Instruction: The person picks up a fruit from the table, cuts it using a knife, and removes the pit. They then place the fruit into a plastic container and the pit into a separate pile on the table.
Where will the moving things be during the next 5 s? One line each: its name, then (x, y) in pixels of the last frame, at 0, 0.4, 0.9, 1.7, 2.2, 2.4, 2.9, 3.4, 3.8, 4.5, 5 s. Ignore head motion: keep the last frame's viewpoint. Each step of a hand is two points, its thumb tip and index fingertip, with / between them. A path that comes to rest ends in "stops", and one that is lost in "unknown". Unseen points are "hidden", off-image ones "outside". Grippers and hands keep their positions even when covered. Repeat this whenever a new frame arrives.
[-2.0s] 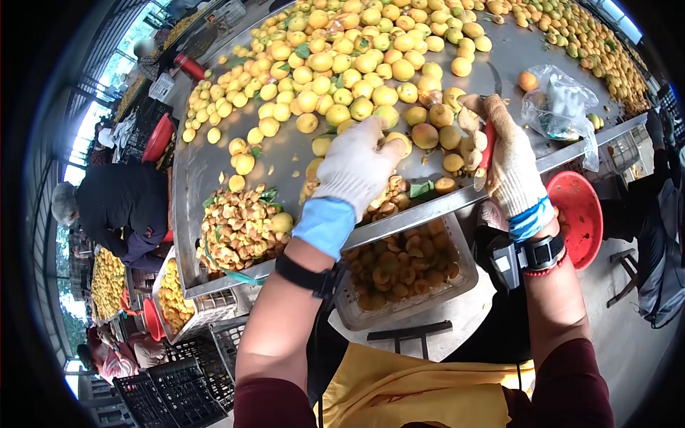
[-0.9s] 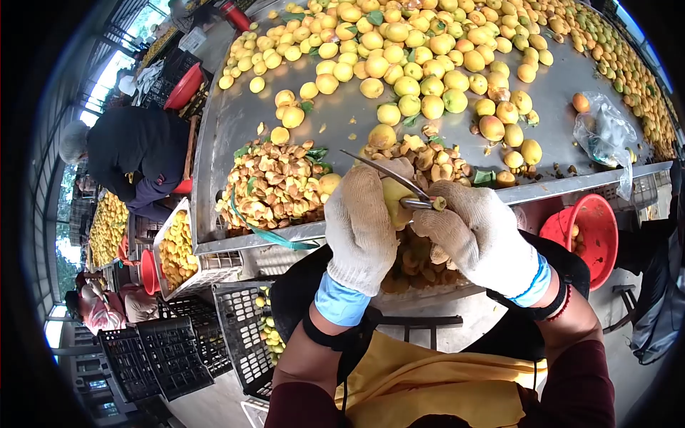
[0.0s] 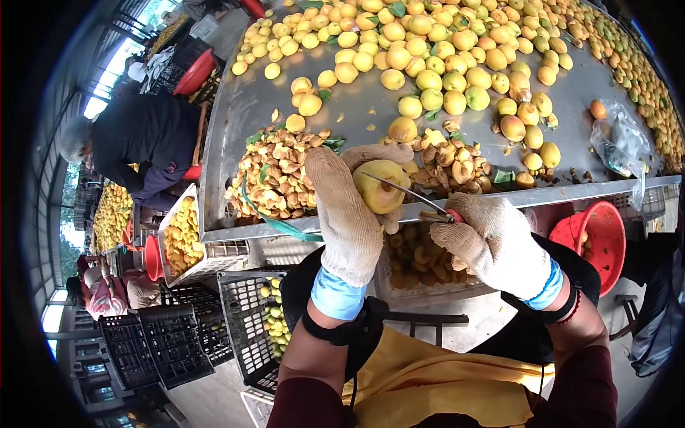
red-handled curved knife: (444, 212) (433, 208) (429, 190) (415, 180) (414, 186) (425, 179) (426, 185) stops
yellow apricot: (381, 186) (384, 181) (396, 160) (395, 152) (397, 158) (402, 152) (401, 157) (399, 158) (408, 163) (406, 169) (402, 165)
left hand: (313, 149)/(396, 158) (315, 149)/(400, 153) (382, 158)/(397, 140) (377, 152)/(412, 128) (361, 143)/(420, 133) (377, 143)/(413, 132) (375, 141)/(407, 131) (410, 157)/(414, 134) (396, 141)/(417, 138) (384, 153)/(424, 142) (414, 178)/(412, 148)
right hand: (433, 235)/(448, 239) (417, 227)/(429, 231) (416, 207)/(422, 211) (405, 200)/(414, 204) (403, 202)/(422, 207) (416, 198)/(428, 211) (417, 204)/(424, 210) (416, 204)/(413, 232) (416, 203)/(420, 211) (409, 206)/(404, 216) (414, 200)/(423, 219)

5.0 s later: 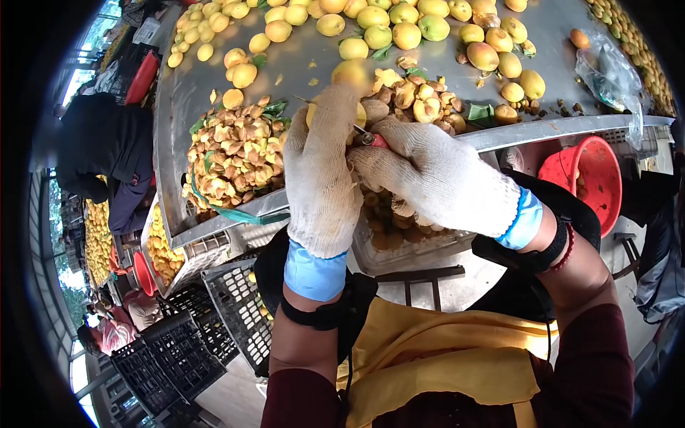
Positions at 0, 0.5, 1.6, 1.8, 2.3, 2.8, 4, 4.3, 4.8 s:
red-handled curved knife: (367, 138) (371, 141) hidden hidden hidden (365, 122) hidden (666, 179) (595, 81)
yellow apricot: (340, 116) (348, 120) (357, 122) (324, 131) (302, 141) (319, 153) (386, 278) (415, 265) (440, 254)
left hand: (359, 129)/(350, 93) (334, 104)/(365, 85) (377, 122)/(354, 111) (346, 127)/(309, 115) (317, 135)/(301, 151) (323, 170)/(310, 140) (327, 258)/(407, 230) (365, 250)/(399, 222) (404, 230)/(409, 180)
right hand: (357, 158)/(379, 179) (359, 158)/(383, 205) (431, 177)/(416, 156) (399, 168)/(402, 141) (380, 161)/(372, 114) (394, 152)/(376, 118) (664, 130)/(529, 232) (625, 201)/(486, 73) (550, 58)/(466, 86)

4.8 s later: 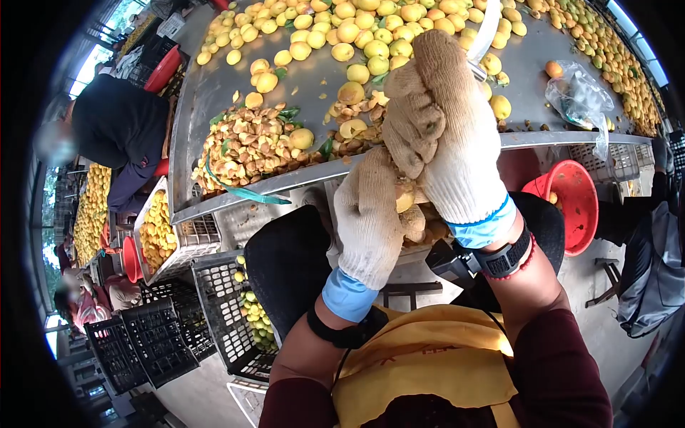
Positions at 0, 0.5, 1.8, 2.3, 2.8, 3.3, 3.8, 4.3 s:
red-handled curved knife: (473, 64) (453, 43) (486, 54) (498, 54) (514, 55) (437, 92) (388, 115) (363, 125)
yellow apricot: (402, 198) (404, 129) (370, 118) hidden hidden hidden hidden hidden
blushed yellow apricot: hidden hidden hidden (473, 78) (469, 68) (390, 90) (334, 105) (316, 105)
left hand: (376, 174)/(383, 147) (407, 112)/(404, 107) (354, 100)/(376, 96) (478, 88)/(461, 72) (487, 87)/(470, 53) (417, 121)/(390, 57) (351, 128)/(341, 74) (307, 99)/(326, 84)
right hand: (445, 59)/(403, 77) (441, 32)/(426, 49) (464, 49)/(454, 53) (554, 57)/(535, 54) (523, 61)/(502, 89) (445, 99)/(429, 126) (395, 124)/(393, 134) (359, 136)/(373, 156)

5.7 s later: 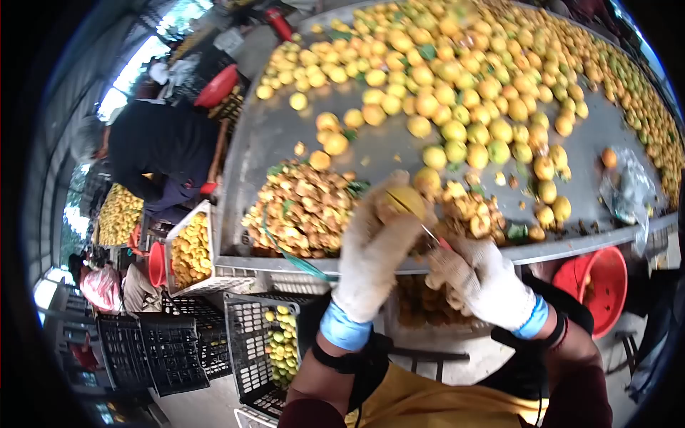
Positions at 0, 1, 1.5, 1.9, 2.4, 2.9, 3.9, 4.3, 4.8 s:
red-handled curved knife: (439, 242) (441, 247) (427, 247) (425, 256) (431, 259) (457, 248) (483, 212) (502, 208) (483, 227)
blushed yellow apricot: (402, 207) (410, 217) (393, 219) (386, 223) (406, 218) (441, 220) (452, 228) (433, 259) (459, 249)
left hand: (414, 219)/(406, 183) (424, 220)/(412, 199) (412, 224)/(401, 202) (387, 224)/(391, 201) (409, 218)/(417, 206) (430, 210)/(442, 208) (457, 236)/(448, 204) (449, 262)/(460, 236) (470, 271)/(460, 212)
right hand: (434, 257)/(432, 272) (430, 257)/(432, 252) (417, 264)/(422, 241) (414, 275)/(425, 249) (422, 275)/(426, 252) (449, 261)/(448, 243) (468, 233)/(467, 231) (497, 213)/(481, 227) (479, 235)/(465, 241)

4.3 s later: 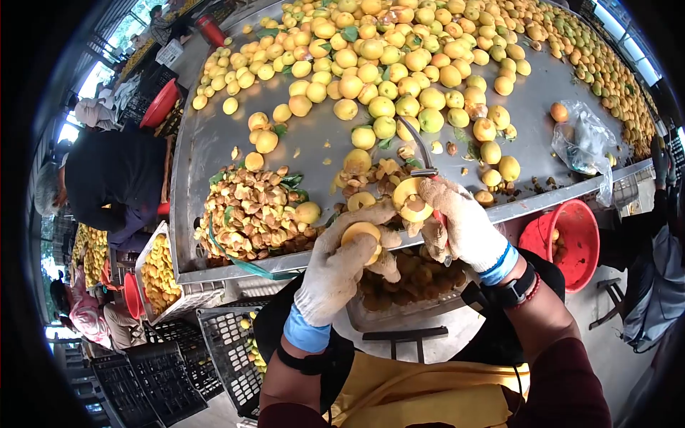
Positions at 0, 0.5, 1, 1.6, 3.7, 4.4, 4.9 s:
red-handled curved knife: (430, 177) (411, 200) (451, 174) (409, 208) hidden (467, 102) (412, 148)
blushed yellow apricot: (362, 242) (386, 227) (388, 223) (378, 219) (428, 229) (408, 209) (378, 180)
left hand: (376, 242)/(387, 214) (403, 248)/(380, 188) (394, 240)/(385, 183) (378, 243)/(379, 187) (429, 206)/(435, 201) (381, 169)/(404, 178) (360, 162)/(378, 151)
right hand: (424, 183)/(411, 200) (406, 209)/(394, 217) (442, 186)/(427, 219) (404, 220)/(399, 231) (455, 130)/(432, 163) (453, 101)/(446, 143) (406, 169)/(413, 160)

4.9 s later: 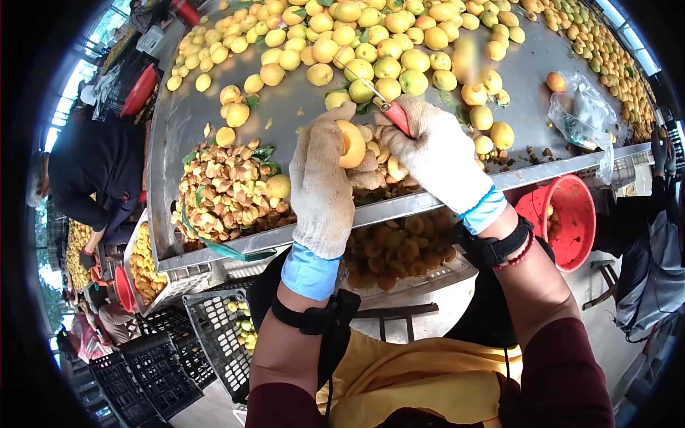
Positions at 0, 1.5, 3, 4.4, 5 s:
red-handled curved knife: (387, 107) hidden (609, 200) (524, 106) (424, 191)
small orange-yellow apricot: hidden hidden hidden (392, 80) (367, 191)
left hand: (325, 125)/(349, 113) (399, 222)/(399, 215) (394, 298)/(388, 280) (401, 95)/(378, 79) (350, 184)/(373, 147)
right hand: (380, 131)/(390, 121) (568, 120)/(549, 107) (607, 207)/(584, 211) (521, 104)/(490, 110) (429, 207)/(406, 212)

